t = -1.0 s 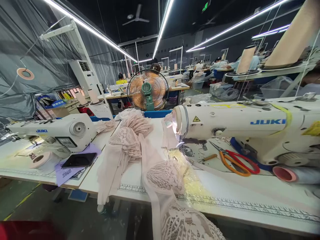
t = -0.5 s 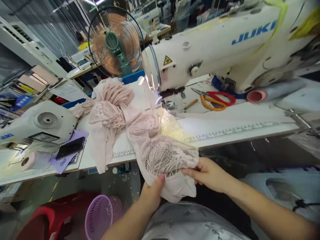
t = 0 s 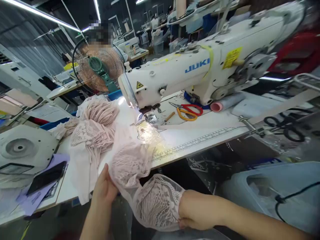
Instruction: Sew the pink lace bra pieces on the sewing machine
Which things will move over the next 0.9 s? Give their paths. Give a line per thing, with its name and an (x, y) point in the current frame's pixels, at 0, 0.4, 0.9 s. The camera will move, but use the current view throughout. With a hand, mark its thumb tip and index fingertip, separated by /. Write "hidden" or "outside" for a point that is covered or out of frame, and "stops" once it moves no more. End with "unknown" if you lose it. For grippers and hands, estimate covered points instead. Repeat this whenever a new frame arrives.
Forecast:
pink lace bra piece: (139, 177) (146, 170) (151, 173)
left hand: (108, 163)/(115, 159) (130, 169)/(131, 164) (148, 162)/(149, 174)
right hand: (177, 225)/(195, 225) (153, 151)/(161, 156) (152, 157)/(164, 158)

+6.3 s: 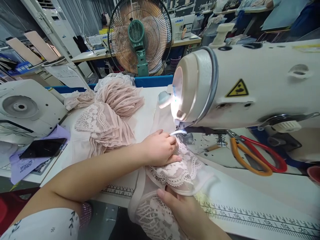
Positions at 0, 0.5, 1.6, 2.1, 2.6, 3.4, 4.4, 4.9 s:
pink lace bra piece: (167, 177) (161, 170) (152, 173) (149, 161) (149, 154) (149, 158) (162, 161) (164, 163)
left hand: (180, 160)/(174, 147) (177, 156)/(171, 137) (172, 167)/(181, 168) (168, 150)/(175, 151) (166, 139)/(173, 142) (165, 152)/(164, 155) (163, 151)/(166, 146) (164, 154)/(169, 144)
right hand: (157, 185)/(154, 161) (154, 174)/(149, 155) (204, 173)/(189, 168) (193, 154)/(183, 153) (193, 153)/(182, 148) (186, 195)/(173, 179) (187, 169)/(179, 160) (188, 165)/(179, 157)

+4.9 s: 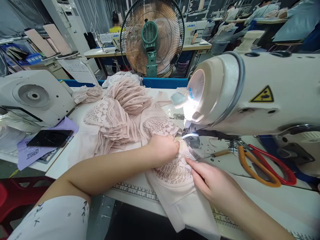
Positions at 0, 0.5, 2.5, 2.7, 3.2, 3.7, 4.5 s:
pink lace bra piece: (169, 163) (170, 162) (177, 144) (176, 144) (174, 143) (174, 138) (174, 124)
left hand: (170, 154)/(176, 145) (170, 150)/(176, 143) (162, 142)/(166, 122) (163, 141)/(166, 122) (162, 134)/(163, 120) (193, 211)/(193, 179) (180, 185)/(188, 178)
right hand: (195, 168)/(184, 159) (195, 165)/(185, 157) (200, 173)/(184, 149) (212, 187)/(185, 163) (210, 188)/(186, 166) (216, 202)/(193, 183) (225, 200)/(194, 180)

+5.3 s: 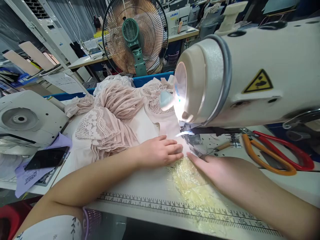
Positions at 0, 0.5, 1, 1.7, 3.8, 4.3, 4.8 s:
pink lace bra piece: (161, 112) (160, 107) (158, 105) (160, 108) stops
pink lace bra piece: (98, 129) (98, 129) (98, 129) (99, 132) hidden (151, 206) (146, 207)
left hand: (173, 158)/(181, 155) (169, 146)/(177, 144) (168, 136)/(174, 134) (133, 128)/(135, 125) unknown

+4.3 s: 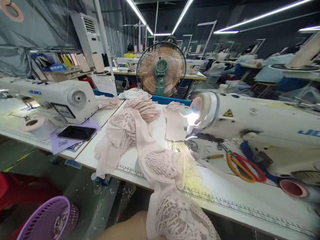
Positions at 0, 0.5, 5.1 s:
pink lace bra piece: (162, 177) (160, 176) (187, 178)
left hand: outside/(173, 232) (155, 160)/(154, 158) (191, 160)/(183, 159)

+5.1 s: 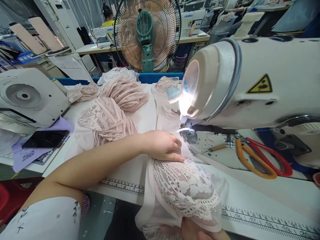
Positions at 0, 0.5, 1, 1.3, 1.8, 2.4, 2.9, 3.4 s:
pink lace bra piece: (178, 187) (169, 176) (166, 171) (164, 168) (161, 161) (156, 158) (153, 169) (149, 165)
left hand: (183, 163)/(174, 158) (183, 156)/(174, 151) (179, 157)/(177, 147) (179, 156)/(178, 144) (175, 148)/(176, 137) (159, 149)/(171, 140) (179, 172)/(182, 158) (173, 157)/(181, 158)

